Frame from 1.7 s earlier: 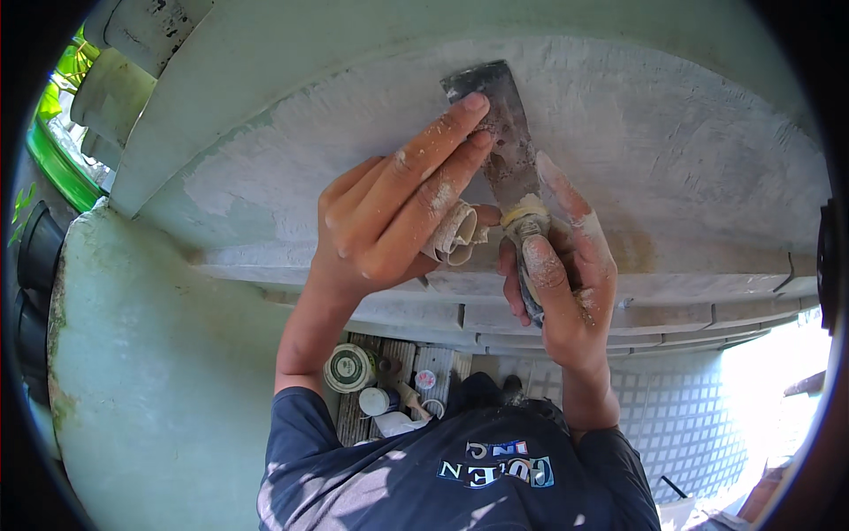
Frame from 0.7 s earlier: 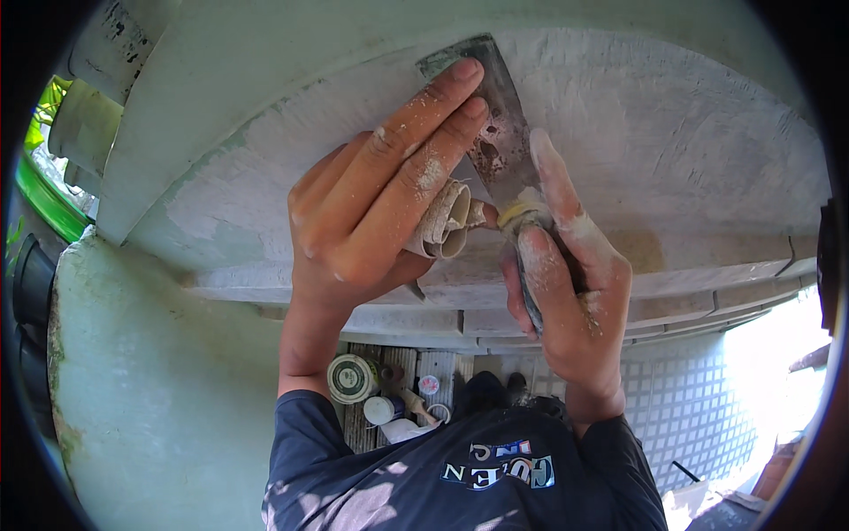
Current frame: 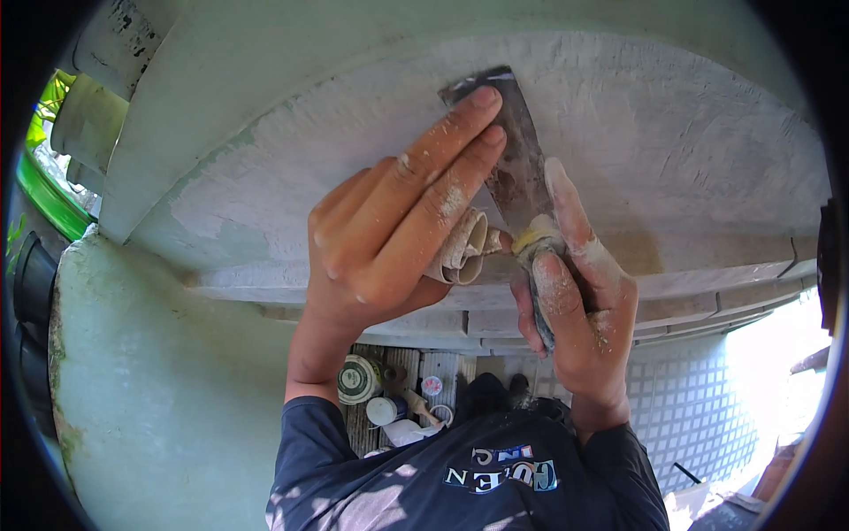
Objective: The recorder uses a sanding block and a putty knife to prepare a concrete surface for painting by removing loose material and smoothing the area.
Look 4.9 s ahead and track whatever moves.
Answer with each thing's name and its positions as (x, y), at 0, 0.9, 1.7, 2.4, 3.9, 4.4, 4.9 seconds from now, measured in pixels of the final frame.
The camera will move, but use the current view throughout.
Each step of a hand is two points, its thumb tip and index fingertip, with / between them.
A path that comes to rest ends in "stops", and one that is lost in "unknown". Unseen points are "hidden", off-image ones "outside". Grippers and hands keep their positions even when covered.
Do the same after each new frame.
metal putty knife: (525, 210) (525, 203) (528, 203) (530, 192) (563, 195) (564, 189) (562, 209)
rolled sandpaper sanding block: (460, 248) (459, 238) (458, 243) (454, 229) (490, 232) (492, 228) (496, 249)
left hand: (510, 232)/(480, 129) (518, 236)/(483, 130) (522, 239)/(484, 124) (526, 235)/(484, 114) (547, 232)/(522, 114) (546, 233)/(519, 112) (543, 234)/(520, 126)
right hand: (544, 255)/(546, 166) (548, 249)/(545, 161) (545, 246)/(547, 158) (550, 243)/(559, 152) (578, 248)/(572, 157) (578, 247)/(577, 158) (577, 254)/(573, 168)

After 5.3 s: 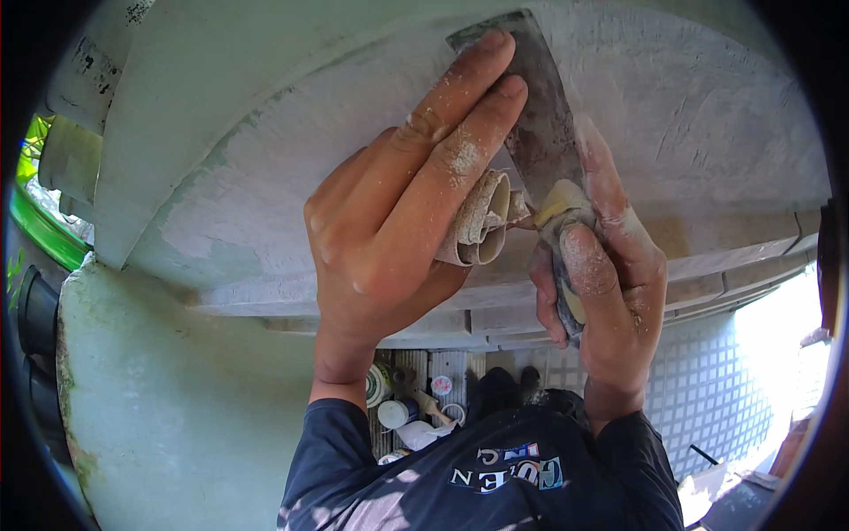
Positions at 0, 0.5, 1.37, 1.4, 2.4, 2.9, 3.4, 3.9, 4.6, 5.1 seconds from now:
metal putty knife: (552, 177) (554, 201) (558, 181) (559, 186) (573, 194) (575, 201) (571, 189) (573, 186) (575, 187) (586, 170)
rolled sandpaper sanding block: (480, 220) (487, 251) (495, 223) (495, 230) (520, 247) (521, 258) (512, 248) (503, 237) (511, 240) (517, 223)
left hand: (538, 228)/(500, 106) (543, 235)/(507, 121) (525, 219)/(522, 114) (524, 219)/(522, 117) (546, 219)/(531, 123) (544, 228)/(529, 134) unknown
right hand: (572, 237)/(564, 144) (569, 251)/(563, 163) (578, 228)/(567, 142) (578, 233)/(567, 147) (588, 239)/(580, 156) (587, 251)/(577, 164) (592, 244)/(580, 159) (587, 245)/(575, 159) (589, 237)/(582, 146) (606, 217)/(592, 127)

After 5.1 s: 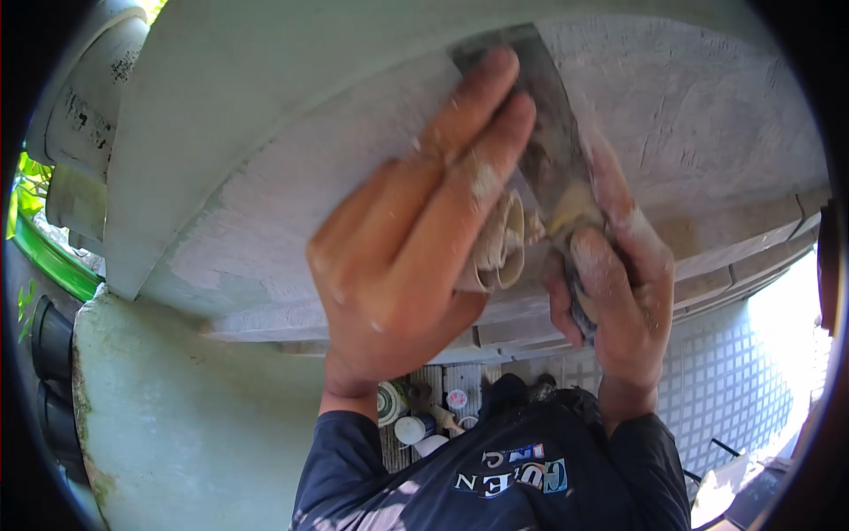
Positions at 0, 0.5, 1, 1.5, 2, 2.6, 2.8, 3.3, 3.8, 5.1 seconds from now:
metal putty knife: (565, 183) (579, 176) (561, 189) (542, 196) (531, 186) (528, 195) (520, 187) (523, 191) (517, 205) (512, 203)
rolled sandpaper sanding block: (497, 244) (518, 236) (500, 257) (473, 264) (455, 247) (448, 254) (434, 243) (434, 250) (433, 262) (433, 257)
left hand: (527, 215)/(515, 110) (540, 218)/(524, 113) (519, 229)/(501, 130) (511, 235)/(476, 134) (508, 230)/(470, 124) (502, 236)/(468, 134) (503, 234)/(457, 125) (501, 239)/(456, 131) (497, 238)/(445, 135) (480, 224)/(438, 136)
right hand: (587, 231)/(572, 137) (598, 229)/(580, 137) (579, 238)/(562, 149) (562, 242)/(540, 146) (554, 235)/(536, 136) (544, 244)/(532, 145) (541, 239)/(527, 139) (539, 243)/(524, 145) (534, 243)/(517, 150) (527, 237)/(511, 144)

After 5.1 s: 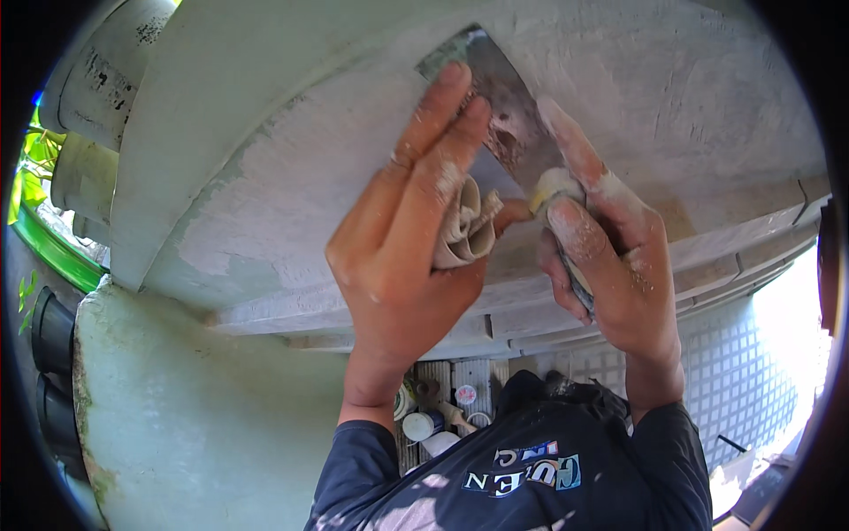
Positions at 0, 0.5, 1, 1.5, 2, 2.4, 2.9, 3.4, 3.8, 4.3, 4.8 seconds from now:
metal putty knife: (541, 170) (530, 158) (582, 279) (507, 355) (416, 355) (424, 342) (363, 349) (321, 346) (325, 345) (325, 346) (319, 349)
rolled sandpaper sanding block: (464, 223) (453, 214) (478, 375) (504, 396) (445, 391) (438, 374) (526, 349) (669, 72) (628, 50) (388, 147) (498, 71)
left hand: (508, 195)/(474, 100) (503, 196)/(476, 100) (536, 354)/(543, 301) (522, 407)/(521, 395) (422, 377)/(434, 372) (442, 385)/(445, 363) (373, 372)/(380, 348) (320, 351)/(324, 343) (327, 349)/(327, 343) (327, 348)/(326, 344) (324, 348)/(321, 347)
right hand: (558, 201)/(535, 118) (549, 199)/(531, 112) (583, 302)/(572, 260) (535, 382)/(518, 348) (463, 404)/(455, 376) (451, 408)/(452, 365) (513, 366)/(528, 324) (660, 111)/(683, 65) (579, 66)/(649, 27) (427, 131)/(419, 86) (459, 124)/(482, 72)

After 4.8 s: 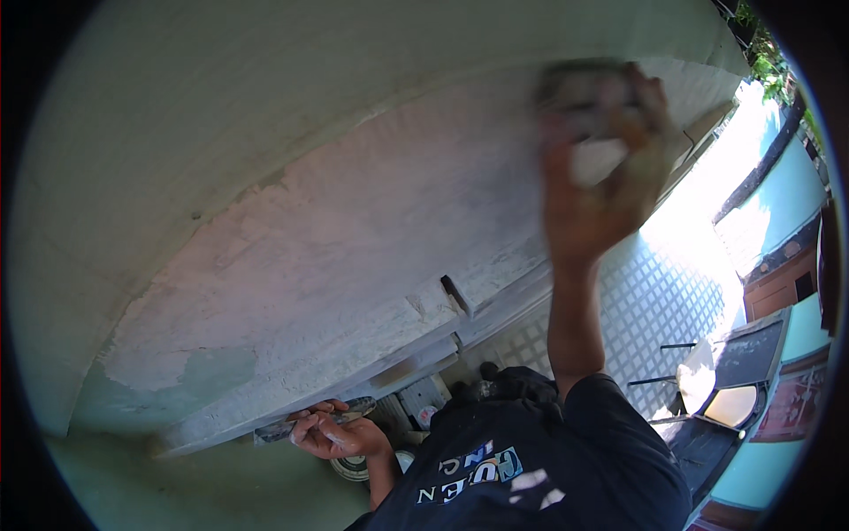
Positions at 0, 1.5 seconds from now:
rolled sandpaper sanding block: (588, 101) (458, 160)
right hand: (531, 134)/(579, 99) (458, 182)/(501, 150)

